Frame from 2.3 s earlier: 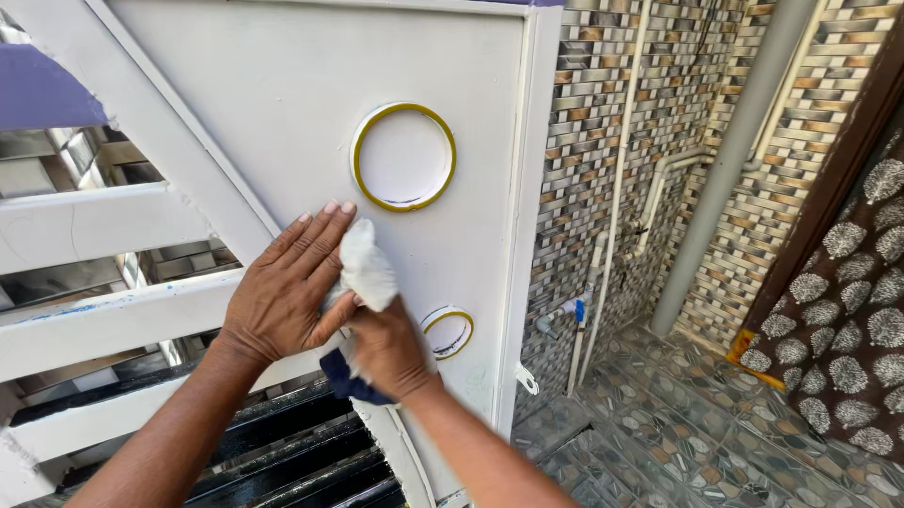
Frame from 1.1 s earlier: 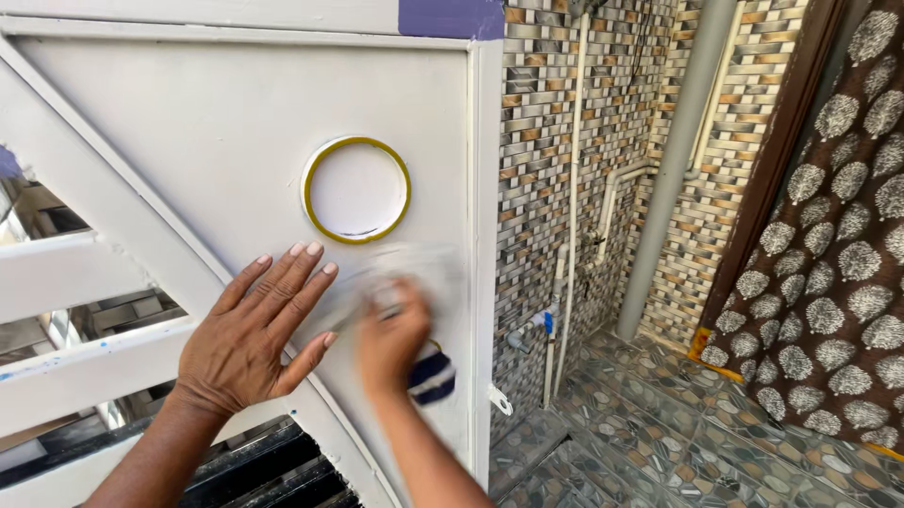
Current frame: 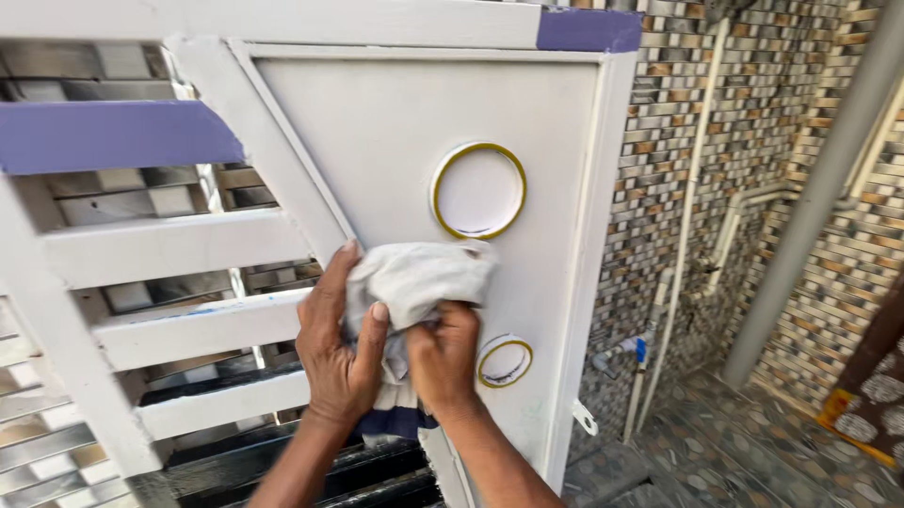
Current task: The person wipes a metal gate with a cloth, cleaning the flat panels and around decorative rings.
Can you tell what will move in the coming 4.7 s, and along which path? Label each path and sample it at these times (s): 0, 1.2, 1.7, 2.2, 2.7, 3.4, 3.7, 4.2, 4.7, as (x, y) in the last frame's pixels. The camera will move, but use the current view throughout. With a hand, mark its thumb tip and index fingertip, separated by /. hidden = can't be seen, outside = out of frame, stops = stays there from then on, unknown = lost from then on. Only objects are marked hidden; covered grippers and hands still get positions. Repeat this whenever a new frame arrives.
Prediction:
white cloth with navy trim: (410, 299) (254, 270) (224, 247) (204, 246) (171, 269) (114, 241) (215, 265) (260, 274) (257, 289)
left hand: (385, 302)/(352, 243) (294, 286)/(277, 249) (217, 249)/(183, 212) (216, 238)/(173, 213) (174, 262)/(130, 237) (140, 246)/(135, 218) (257, 222)/(245, 203) (286, 231)/(270, 207) (293, 227)/(262, 202)
right hand: (409, 312)/(399, 288) (279, 239)/(271, 143) (279, 248)/(274, 148) (297, 222)/(288, 143) (300, 229)/(293, 151) (267, 241)/(255, 162) (275, 238)/(261, 156) (301, 224)/(285, 147) (296, 224)/(281, 144)

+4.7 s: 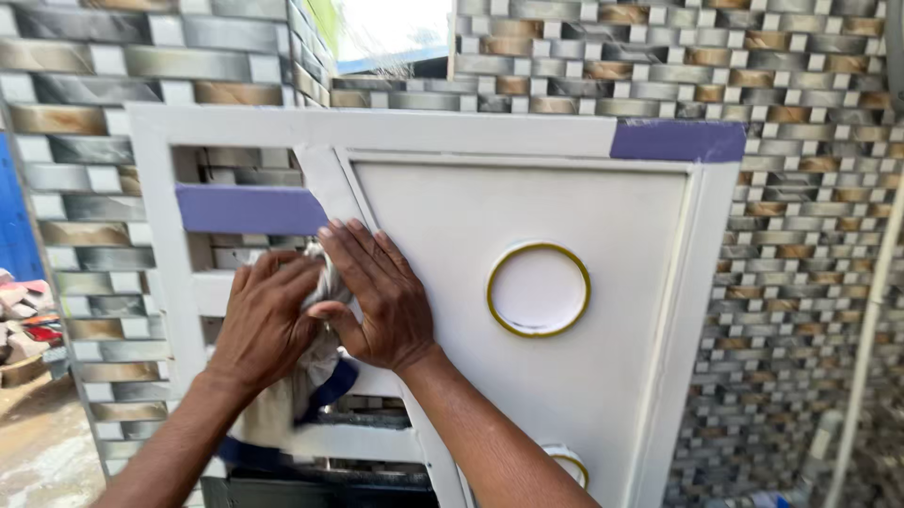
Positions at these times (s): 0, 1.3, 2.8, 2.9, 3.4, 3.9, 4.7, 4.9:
white cloth with navy trim: (294, 353) (135, 246) (114, 319) (124, 340) (173, 403) (112, 310) (181, 423) (196, 479)
left hand: (335, 303)/(323, 275) (229, 207)/(238, 180) (158, 325)/(155, 306) (152, 345)/(153, 324) (186, 419)/(186, 392) (174, 323)/(172, 304) (209, 409)/(201, 387) (216, 453)/(215, 430)
right hand: (313, 307)/(325, 233) (210, 135)/(231, 65) (121, 324)/(118, 246) (113, 335)/(114, 260) (122, 332)/(151, 259) (125, 358)/(154, 275) (160, 373)/(182, 280) (152, 370)/(171, 276)

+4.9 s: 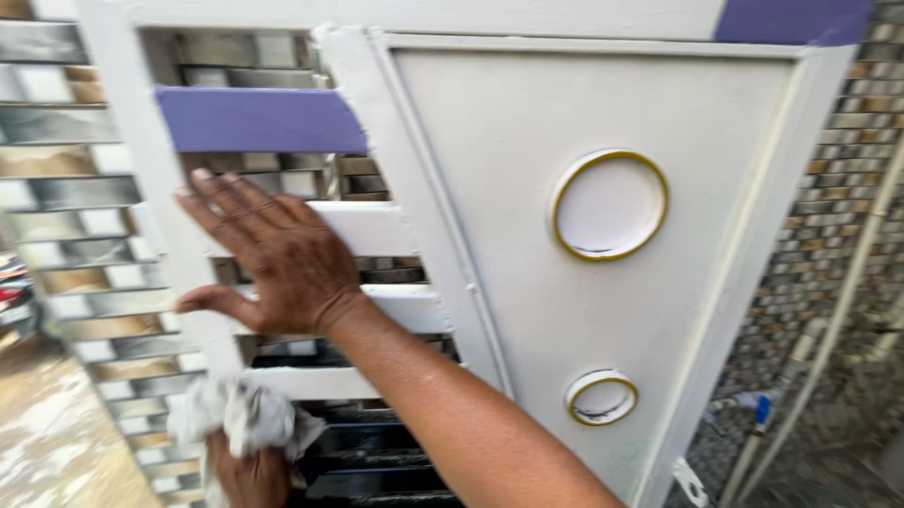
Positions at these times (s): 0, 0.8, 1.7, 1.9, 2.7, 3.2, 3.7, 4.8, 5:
white cloth with navy trim: (240, 421) (181, 335) (322, 337) (402, 351) (414, 342) (428, 349) (394, 373) (444, 395) (373, 371)
left hand: (256, 393)/(248, 370) (228, 316)/(208, 281) (327, 382)/(326, 342) (295, 368)/(315, 340) (330, 334)/(322, 275) (339, 335)/(342, 284) (305, 362)/(319, 327) (274, 384)/(279, 350) (307, 390)/(304, 350)
right hand: (186, 313)/(186, 197) (179, 299)/(174, 184) (330, 380)/(318, 361) (416, 364)/(424, 334) (414, 331)/(415, 305) (424, 356)/(447, 313) (363, 373)/(386, 350) (430, 397)/(435, 371) (342, 403)/(321, 369)

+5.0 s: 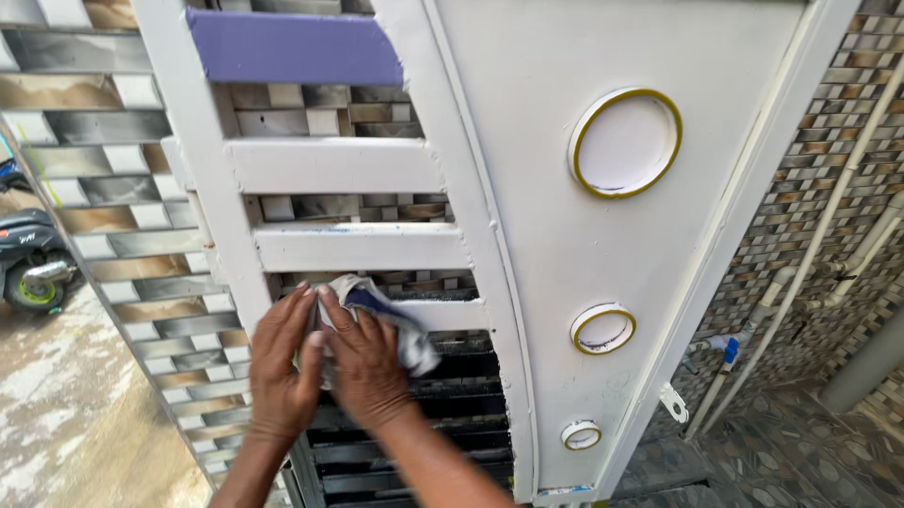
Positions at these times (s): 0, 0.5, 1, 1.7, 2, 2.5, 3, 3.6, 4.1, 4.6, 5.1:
white cloth with navy trim: (374, 317) (436, 344) (631, 290) (789, 248) (739, 234) (816, 119) (732, 207) (662, 306) (652, 332) (680, 293) (656, 258)
left hand: (314, 333)/(308, 295) (509, 265)/(520, 237) outside (861, 154)/outside outside (793, 111)/outside (756, 137)/(796, 91) (728, 189)/(768, 146) (640, 304)/(676, 252) (645, 286)/(693, 240) (632, 258)/(642, 197)
right hand: (345, 349)/(323, 316) (427, 338)/(413, 314) (639, 330)/(669, 272) (811, 259)/(851, 213) (741, 244)/(756, 211) (815, 111)/outside (757, 213)/(786, 169) (666, 324)/(687, 285) (643, 330)/(686, 303) (655, 296)/(679, 256) (639, 273)/(654, 237)

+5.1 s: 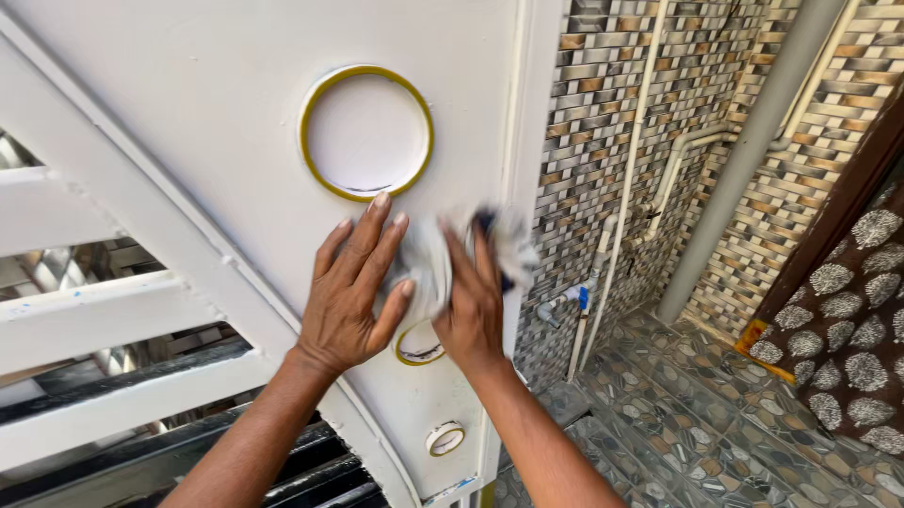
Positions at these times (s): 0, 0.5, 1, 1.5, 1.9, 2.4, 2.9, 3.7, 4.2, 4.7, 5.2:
white cloth with navy trim: (449, 261) (447, 279) (470, 234) (489, 179) (492, 244) (490, 204) (504, 177) (451, 135) (435, 155) (448, 246) (411, 212)
left hand: (409, 277)/(399, 212) (414, 286)/(401, 218) (417, 293)/(404, 222) (449, 224)/(446, 150) (479, 169)/(469, 97) (452, 169)/(434, 109) (491, 207)/(458, 186) (429, 137)/(408, 135) (473, 177)/(460, 150) (479, 272)/(474, 244) (462, 237)/(457, 203)
right hand: (438, 281)/(441, 241) (435, 280)/(421, 257) (488, 234)/(471, 201) (523, 172)/(504, 131) (517, 219)/(486, 205) (476, 222)/(440, 208) (500, 182)/(478, 128) (504, 84)/(504, 36) (495, 104)/(477, 67) (495, 123)/(476, 87) (490, 137)/(475, 94)

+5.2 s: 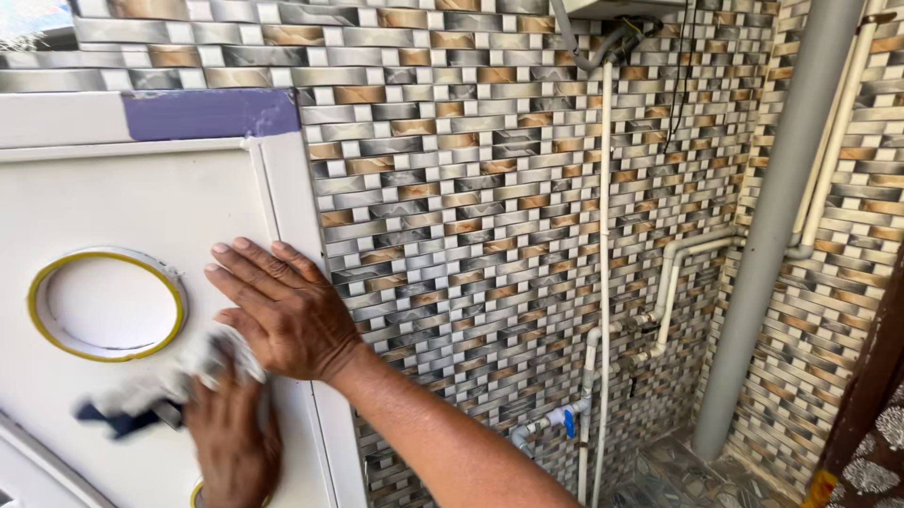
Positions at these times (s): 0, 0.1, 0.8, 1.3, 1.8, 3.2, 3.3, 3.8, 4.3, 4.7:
white cloth with navy trim: (184, 378) (224, 424) (195, 332) (235, 368) (313, 180) (316, 278) (339, 404) (332, 318) (312, 208) (345, 375)
left hand: (269, 399)/(254, 364) (281, 433)/(274, 387) (255, 366)/(212, 303) (273, 394)/(233, 337) (175, 197)/(171, 139) (325, 225)/(299, 129) (329, 227)/(300, 133) (343, 281)/(306, 187) (335, 273)/(295, 185) (342, 281)/(278, 191)
right hand: (223, 314)/(211, 270) (211, 329)/(203, 268) (232, 318)/(246, 233) (271, 295)/(308, 226) (308, 168)/(347, 128) (311, 292)/(328, 247) (333, 411)/(345, 368) (321, 333)/(337, 291) (307, 224)/(306, 193) (346, 394)/(343, 347)

